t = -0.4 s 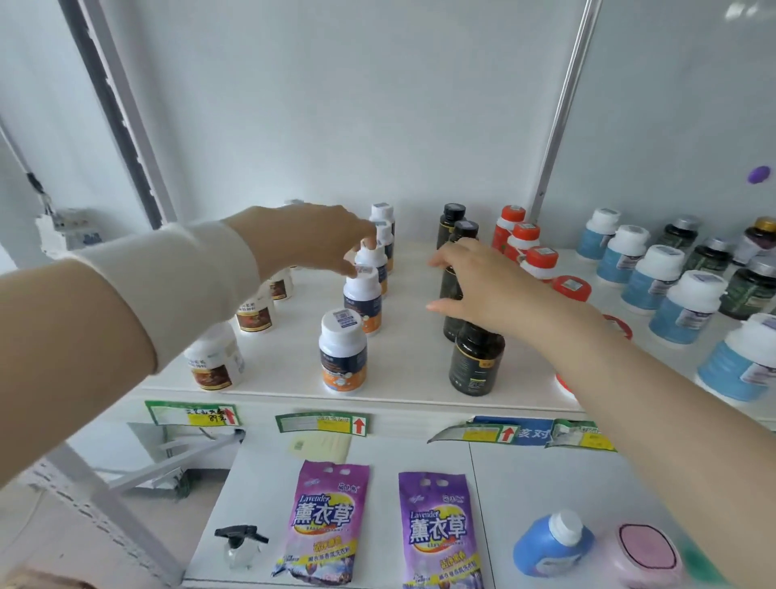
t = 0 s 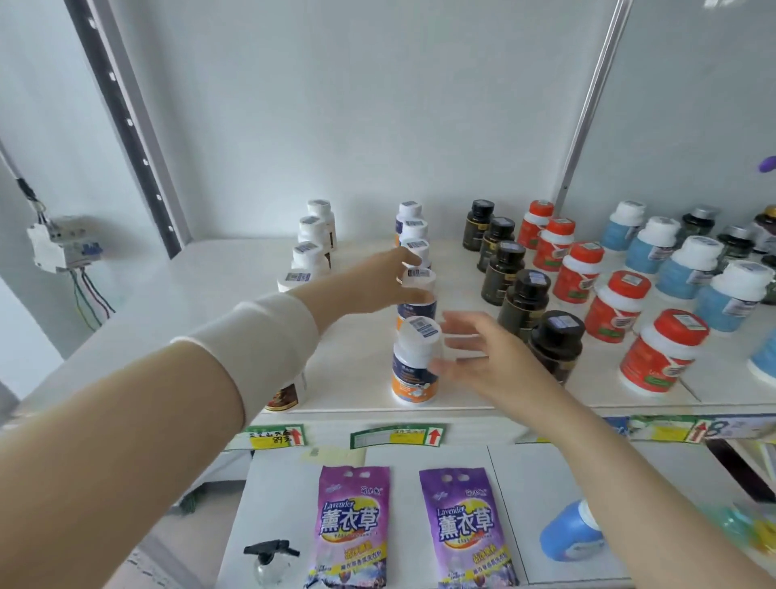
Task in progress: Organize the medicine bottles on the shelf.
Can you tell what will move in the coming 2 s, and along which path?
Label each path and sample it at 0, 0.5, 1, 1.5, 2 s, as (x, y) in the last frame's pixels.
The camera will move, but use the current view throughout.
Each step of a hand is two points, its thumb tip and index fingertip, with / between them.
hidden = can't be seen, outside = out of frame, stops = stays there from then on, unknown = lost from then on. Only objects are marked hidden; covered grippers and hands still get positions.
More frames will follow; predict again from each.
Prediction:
white bottle with navy and orange label: (417, 299) (414, 301) (417, 300) (403, 310) (403, 310)
white bottle with brown label: (285, 391) (285, 391) (285, 391) (285, 391) (272, 360)
left hand: (431, 296)/(420, 261) (428, 295)/(416, 282) (423, 290)/(412, 258) (271, 265)/(286, 239) (293, 285)/(295, 265)
right hand: (420, 362)/(434, 312) (406, 384)/(423, 340) (417, 363)/(434, 313) (355, 293)/(351, 249) (252, 389)/(286, 331)

